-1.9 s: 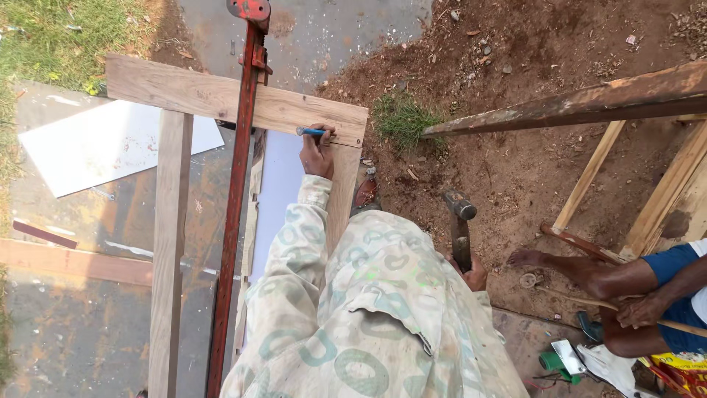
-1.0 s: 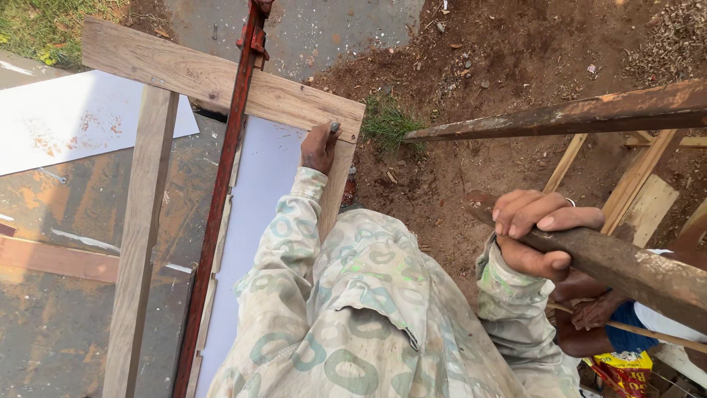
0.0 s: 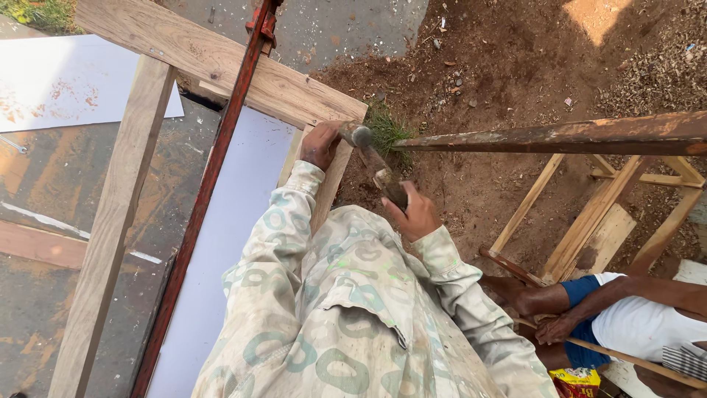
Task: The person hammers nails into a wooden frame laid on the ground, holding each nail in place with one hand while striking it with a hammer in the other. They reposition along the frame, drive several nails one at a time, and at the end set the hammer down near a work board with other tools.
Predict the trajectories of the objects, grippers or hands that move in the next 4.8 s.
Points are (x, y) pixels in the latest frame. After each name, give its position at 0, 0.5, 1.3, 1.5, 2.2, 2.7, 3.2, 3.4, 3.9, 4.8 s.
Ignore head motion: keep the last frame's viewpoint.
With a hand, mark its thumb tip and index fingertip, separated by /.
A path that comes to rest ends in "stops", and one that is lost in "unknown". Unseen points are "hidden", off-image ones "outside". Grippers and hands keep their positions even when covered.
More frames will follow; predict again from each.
wooden-handled hammer: (378, 168) (469, 203) (387, 172) (427, 186) (592, 334) (418, 187) (434, 213) (437, 212) (524, 262) (580, 303)
blue metal nail punch: (327, 121) (325, 120) (338, 130) (326, 124) (346, 133) (335, 128) (305, 114) (310, 112) (338, 119) (324, 122)
left hand: (340, 136)/(344, 127) (331, 126)/(329, 121) (337, 132)/(339, 124) (329, 125)/(326, 121) (339, 134)/(340, 127) (335, 129)/(334, 122) (315, 118)/(314, 113) (320, 118)/(317, 113) (335, 121)/(334, 114) (325, 121)/(323, 115)
right hand: (389, 199)/(398, 197) (439, 233)/(437, 225) (393, 208)/(402, 203) (416, 225)/(420, 222) (522, 300)/(525, 265) (410, 227)/(414, 225) (422, 245)/(423, 247) (423, 241)/(424, 237) (441, 226)/(452, 208) (494, 275)/(499, 247)

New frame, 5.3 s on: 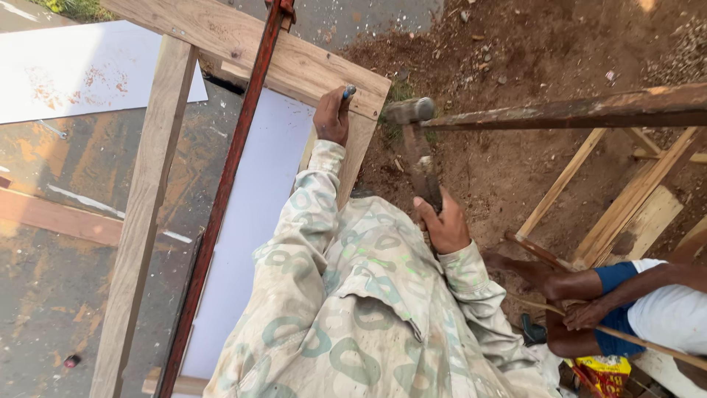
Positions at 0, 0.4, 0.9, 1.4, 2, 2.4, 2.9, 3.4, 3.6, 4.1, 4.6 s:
wooden-handled hammer: (419, 155) (488, 205) (513, 222) (483, 170) (462, 157) (671, 245) (423, 140) (468, 160) (535, 166) (397, 132) (475, 169)
blue metal nail punch: (348, 93) (317, 97) (334, 97) (355, 93) (332, 95) (347, 91) (348, 90) (333, 92) (340, 92) (359, 88) (328, 93)
left hand: (347, 95)/(342, 89) (329, 98)/(328, 96) (336, 97)/(334, 90) (352, 94)/(349, 87) (339, 96)/(336, 90) (348, 94)/(343, 85) (344, 90)/(340, 82) (341, 95)/(339, 91) (344, 95)/(340, 87) (355, 97)/(351, 88) (337, 96)/(337, 92)
right hand: (419, 199)/(424, 199) (454, 233)/(454, 222) (469, 230)/(475, 210) (440, 184)/(450, 162) (449, 192)/(451, 187) (555, 236)/(563, 189) (427, 181)/(433, 177) (456, 199)/(454, 191) (490, 199)/(491, 175) (410, 165)/(420, 153) (459, 203)/(457, 198)

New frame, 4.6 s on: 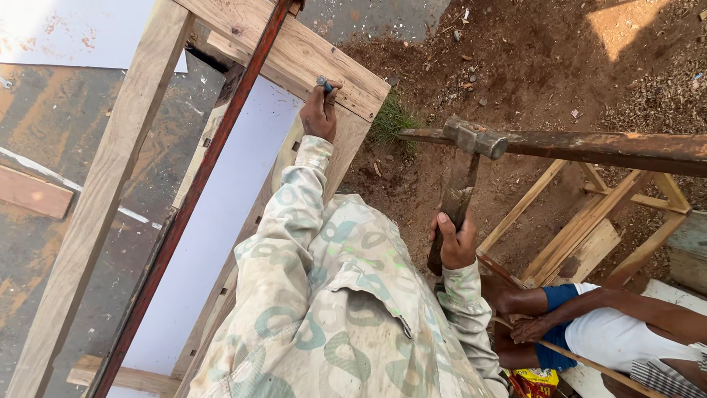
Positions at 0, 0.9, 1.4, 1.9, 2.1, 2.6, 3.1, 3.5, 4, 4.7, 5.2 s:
wooden-handled hammer: (461, 182) (650, 293) (450, 168) (518, 196) (645, 290) (443, 135) (511, 169) (662, 311) (435, 162) (666, 289) (415, 176)
blue metal nail punch: (325, 85) (343, 86) (321, 85) (334, 86) (344, 88) (338, 84) (333, 82) (355, 89) (328, 84) (344, 86) (347, 91)
left hand: (333, 90)/(333, 86) (344, 90)/(339, 78) (333, 89)/(333, 84) (339, 91)/(336, 84) (346, 91)/(341, 80) (344, 86)/(342, 77) (340, 88)/(336, 82) (353, 90)/(350, 81) (336, 88)/(336, 80) (347, 90)/(343, 79) (347, 93)/(345, 82)
right hand: (442, 213)/(440, 208) (549, 262)/(550, 216) (440, 211)/(441, 201) (467, 225)/(470, 203) (591, 292)/(609, 236) (437, 184)/(441, 176) (473, 213)/(473, 191) (617, 302)/(626, 249) (428, 206)/(429, 198) (612, 285)/(618, 235) (420, 214)/(419, 206)

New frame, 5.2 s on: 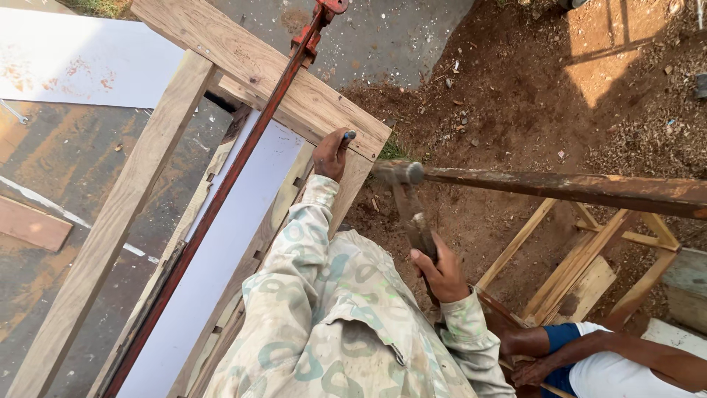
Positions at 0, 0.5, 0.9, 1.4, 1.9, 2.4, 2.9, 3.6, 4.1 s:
wooden-handled hammer: (410, 214) (436, 244) (424, 241) (420, 241) (421, 235) (587, 297) (411, 216) (506, 241) (411, 185)
blue metal nail punch: (348, 136) (329, 138) (320, 134) (327, 128) (332, 130) (350, 133) (322, 135) (341, 133) (340, 133)
left hand: (347, 137)/(346, 128) (333, 138)/(334, 133) (331, 134)/(333, 131) (336, 130)/(337, 125) (339, 133)/(338, 127) (349, 134)/(348, 125) (332, 133)/(332, 128) (345, 133)/(342, 126) (345, 130)/(343, 123)
right hand: (415, 250)/(413, 243) (425, 275)/(423, 276) (414, 275)/(415, 271) (410, 279)/(412, 273) (412, 271)/(413, 263) (469, 251)/(476, 230) (411, 250)/(418, 241) (457, 258)/(458, 240) (418, 224)/(425, 213)

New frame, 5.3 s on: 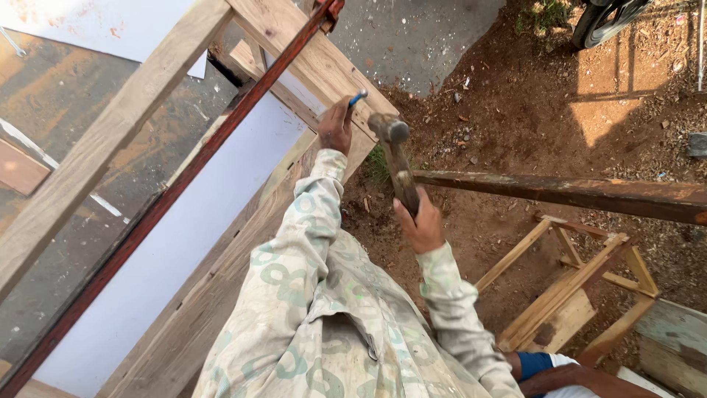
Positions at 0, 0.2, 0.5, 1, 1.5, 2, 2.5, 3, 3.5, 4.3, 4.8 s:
wooden-handled hammer: (399, 166) (437, 190) (439, 207) (595, 298) (415, 155) (506, 209) (514, 198) (430, 197) (511, 200) (435, 190) (584, 227)
blue metal nail punch: (357, 98) (336, 100) (337, 100) (354, 104) (347, 102) (341, 97) (359, 104) (331, 100) (347, 102) (334, 97) (350, 100)
left hand: (356, 104)/(354, 92) (345, 103)/(344, 94) (346, 104)/(345, 99) (355, 107)/(351, 95) (351, 104)/(351, 95) (349, 103)/(347, 97) (357, 107)/(355, 97) (341, 102)/(340, 97) (350, 104)/(346, 94) (342, 100)/(342, 97) (351, 103)/(348, 92)
right hand: (400, 198)/(407, 188) (423, 227)/(422, 228) (423, 238)/(418, 238) (522, 278)/(524, 243) (412, 200)/(416, 197) (466, 237)/(465, 224) (447, 206)/(457, 188) (419, 231)/(418, 228) (467, 236)/(466, 218) (426, 227)/(426, 226) (501, 248)/(500, 218)

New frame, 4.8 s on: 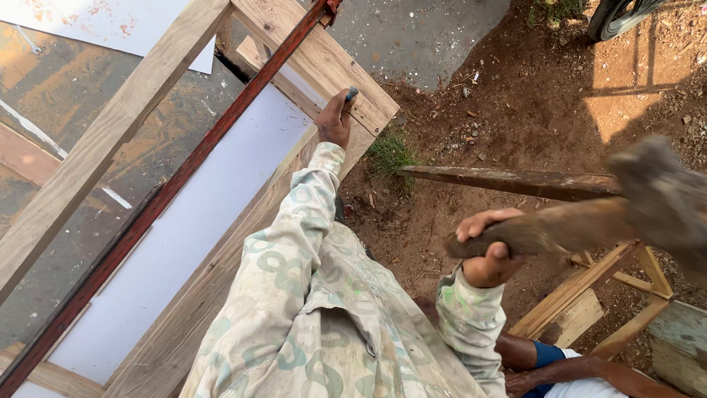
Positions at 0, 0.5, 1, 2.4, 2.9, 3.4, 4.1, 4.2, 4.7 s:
wooden-handled hammer: (585, 224) (415, 158) (465, 192) (455, 221) (617, 326) (428, 192) (418, 241) (416, 240) (411, 234)
blue metal nail punch: (351, 95) (351, 96) (339, 92) (337, 90) (361, 98) (344, 96) (329, 79) stops
left hand: (353, 98)/(349, 86) (354, 97)/(351, 87) (346, 96)/(343, 90) (345, 95)/(343, 89) (356, 100)/(355, 89) (348, 98)/(346, 88) (343, 99)/(329, 86) stops
right hand: (498, 246)/(498, 215) (411, 201)/(412, 198) (446, 235)/(441, 223) (440, 255)/(435, 246) (565, 313)/(598, 273) (416, 226)/(417, 222) (408, 265)/(406, 266) (406, 264)/(404, 264) (402, 260)/(402, 258)

